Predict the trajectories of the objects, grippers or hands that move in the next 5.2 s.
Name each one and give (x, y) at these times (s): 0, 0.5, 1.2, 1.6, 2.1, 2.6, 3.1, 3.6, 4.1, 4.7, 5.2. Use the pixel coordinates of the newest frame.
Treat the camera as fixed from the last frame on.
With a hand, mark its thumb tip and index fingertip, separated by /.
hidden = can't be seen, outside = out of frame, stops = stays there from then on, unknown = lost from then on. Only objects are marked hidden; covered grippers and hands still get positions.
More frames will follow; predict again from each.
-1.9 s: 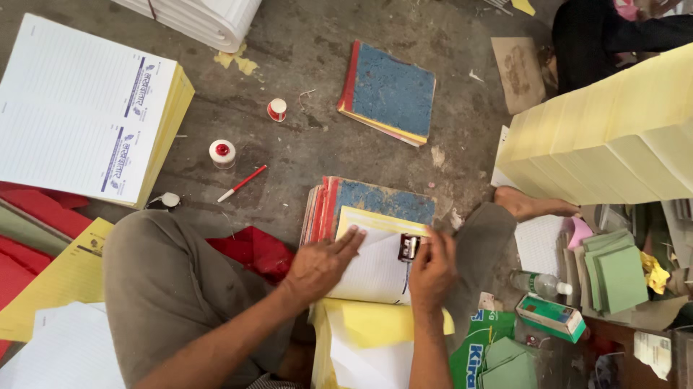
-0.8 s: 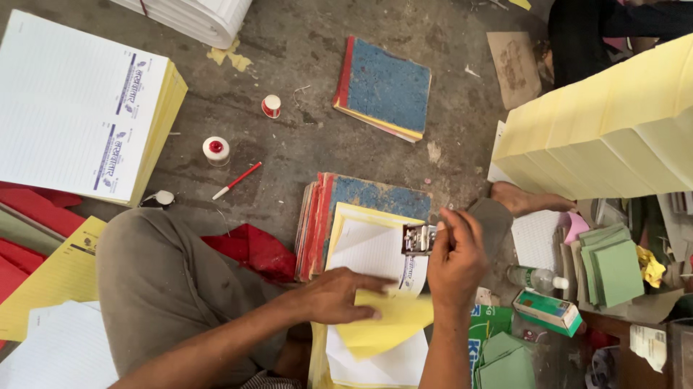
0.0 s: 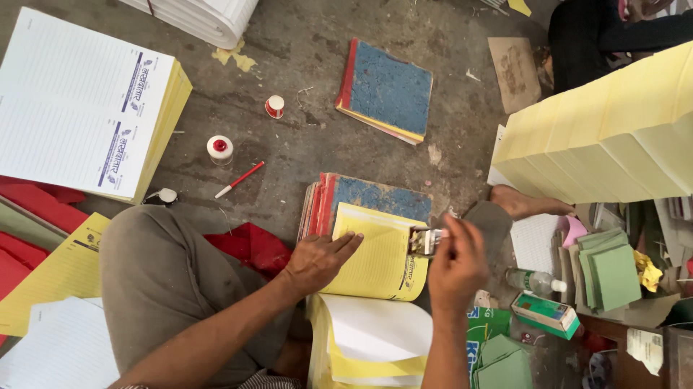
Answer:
metal numbering stamp: (427, 241) (427, 248) (413, 253) (415, 251) (410, 249) (416, 250) (438, 247) (425, 248) (428, 244) stops
left hand: (340, 252)/(360, 231) (373, 296)/(383, 266) (351, 259)/(360, 237) (363, 279)/(374, 251) (359, 278)/(370, 250) (355, 257)/(365, 237) (350, 267)/(370, 253) (347, 257)/(364, 239) (347, 252)/(364, 236) (363, 288)/(381, 267) (368, 300)/(384, 279)
right hand: (446, 235)/(448, 220) (450, 236)/(452, 224) (428, 239)/(428, 225) (439, 235)/(440, 220) (431, 236)/(432, 218) (436, 236)/(435, 222) (462, 232)/(465, 220) (441, 239)/(439, 223) (446, 236)/(448, 220) (455, 242)/(454, 229) (453, 240)/(453, 227)

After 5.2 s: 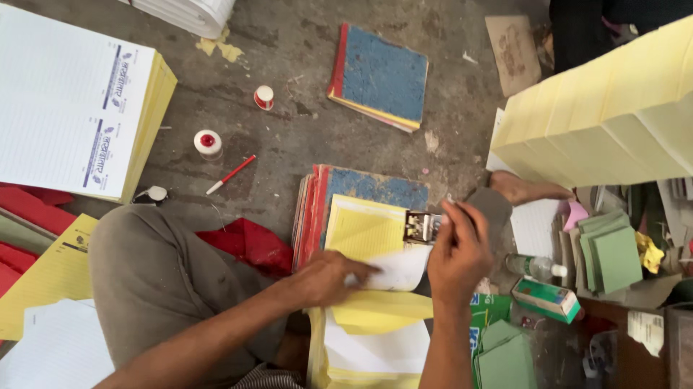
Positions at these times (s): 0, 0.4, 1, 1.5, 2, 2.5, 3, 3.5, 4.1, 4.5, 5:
metal numbering stamp: (423, 227) (423, 229) (419, 226) (410, 229) (412, 235) (413, 236) (415, 235) (409, 237) (430, 227) (421, 232) (422, 227)
left hand: (363, 287)/(379, 266) (343, 249)/(361, 234) (363, 291)/(370, 277) (358, 286)/(374, 259) (366, 298)/(381, 268) (360, 269)/(372, 241) (365, 279)/(375, 252) (351, 250)/(362, 223) (363, 298)/(379, 277) (346, 249)/(362, 234) (345, 246)/(361, 229)
right hand: (448, 225)/(448, 212) (449, 223)/(447, 211) (444, 220)/(443, 205) (434, 223)/(435, 208) (434, 224)/(434, 210) (435, 222)/(435, 207) (438, 223)/(437, 206) (432, 223)/(432, 205) (456, 214)/(456, 200) (442, 225)/(442, 210) (445, 223)/(446, 209)

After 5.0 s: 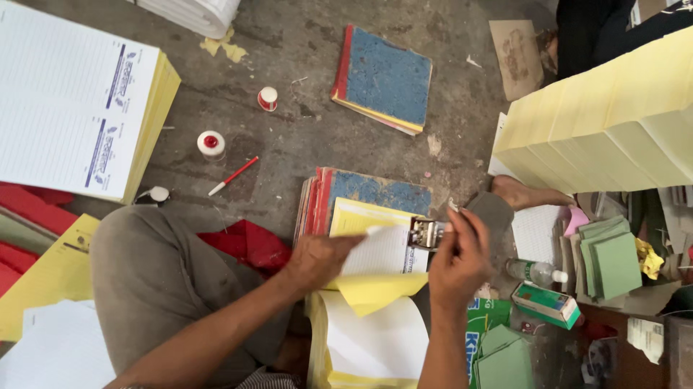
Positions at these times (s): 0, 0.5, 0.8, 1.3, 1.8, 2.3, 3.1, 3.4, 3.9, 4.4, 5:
metal numbering stamp: (428, 233) (433, 235) (414, 245) (415, 244) (417, 252) (418, 243) (419, 243) (429, 230) (432, 232) (427, 232) (422, 244)
left hand: (349, 249)/(366, 233) (352, 257)/(368, 242) (351, 244)/(363, 223) (350, 245)/(363, 221) (342, 250)/(365, 230) (344, 249)/(365, 228) (363, 275)/(370, 247) (358, 276)/(377, 253) (366, 288)/(383, 269) (364, 284)/(377, 266) (364, 272)/(372, 244)
right hand: (451, 230)/(453, 216) (460, 234)/(458, 218) (431, 231)/(429, 216) (435, 233)/(430, 217) (433, 240)/(432, 224) (434, 232)/(432, 219) (441, 229)/(442, 211) (457, 231)/(454, 214) (461, 235)/(459, 219) (453, 230)/(452, 216) (444, 232)/(443, 215)

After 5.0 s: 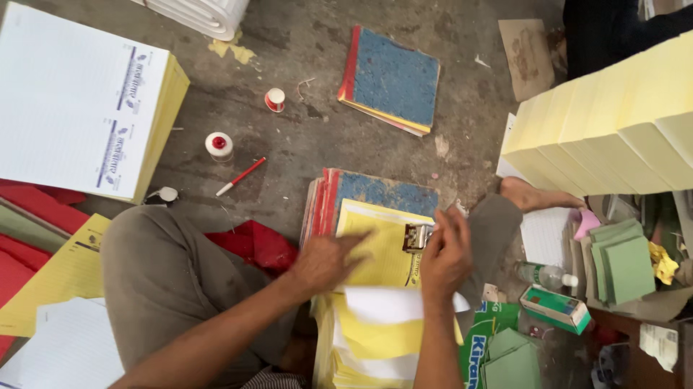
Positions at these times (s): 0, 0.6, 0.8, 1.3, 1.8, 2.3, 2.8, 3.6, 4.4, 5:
metal numbering stamp: (418, 237) (411, 234) (433, 220) (413, 236) (410, 238) (409, 239) (414, 240) (414, 237) (426, 224) (419, 236)
left hand: (361, 266)/(369, 238) (341, 234)/(360, 214) (342, 235)/(355, 216) (350, 240)/(359, 215) (348, 239)/(360, 214) (346, 243)/(357, 215) (348, 236)/(362, 213) (346, 242)/(355, 216) (359, 280)/(374, 256) (363, 265)/(373, 235)
right hand: (441, 224)/(440, 207) (433, 222)/(427, 206) (462, 217)/(460, 203) (435, 224)/(433, 207) (429, 222)/(426, 209) (429, 226)/(423, 211) (434, 229)/(429, 213) (435, 226)/(436, 207) (452, 223)/(451, 208) (442, 225)/(440, 208)

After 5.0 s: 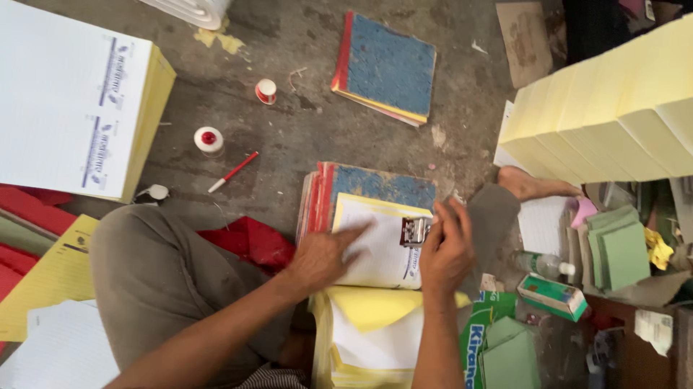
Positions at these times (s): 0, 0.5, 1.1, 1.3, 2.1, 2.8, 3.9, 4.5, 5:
metal numbering stamp: (417, 231) (411, 235) (417, 238) (429, 222) (418, 229) (416, 226) (410, 233) (428, 226) (425, 223)
left hand: (361, 262)/(371, 231) (357, 266)/(367, 236) (341, 239)/(365, 216) (358, 274)/(375, 252) (338, 238)/(357, 217) (358, 282)/(373, 246) (342, 234)/(357, 210) (359, 303)/(379, 271) (360, 286)/(380, 251)
right hand: (440, 220)/(438, 203) (434, 220)/(433, 202) (437, 225)/(433, 210) (458, 221)/(455, 206) (436, 221)/(432, 205) (440, 218)/(437, 203) (430, 219)/(424, 205) (453, 214)/(453, 200) (453, 220)/(451, 207)

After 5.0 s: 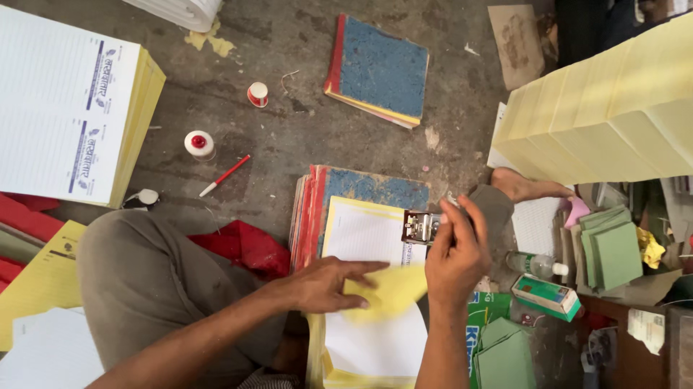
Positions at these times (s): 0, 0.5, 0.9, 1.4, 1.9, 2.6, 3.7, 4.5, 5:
metal numbering stamp: (421, 227) (417, 227) (422, 226) (421, 222) (420, 226) (406, 239) (422, 228) (432, 235) (426, 231)
left hand: (358, 291)/(377, 256) (355, 292)/(375, 269) (345, 265)/(366, 242) (346, 270)/(366, 249) (353, 279)/(369, 255) (341, 246)/(351, 221) (337, 246)/(356, 225) (332, 246)/(353, 227) (360, 323)/(379, 303)
right hand: (449, 224)/(447, 211) (444, 223)/(442, 211) (451, 223)/(445, 209) (449, 221)/(445, 207) (447, 224)/(443, 209) (426, 226)/(420, 212) (445, 227)/(441, 210) (460, 220)/(458, 207) (449, 216)/(450, 203)

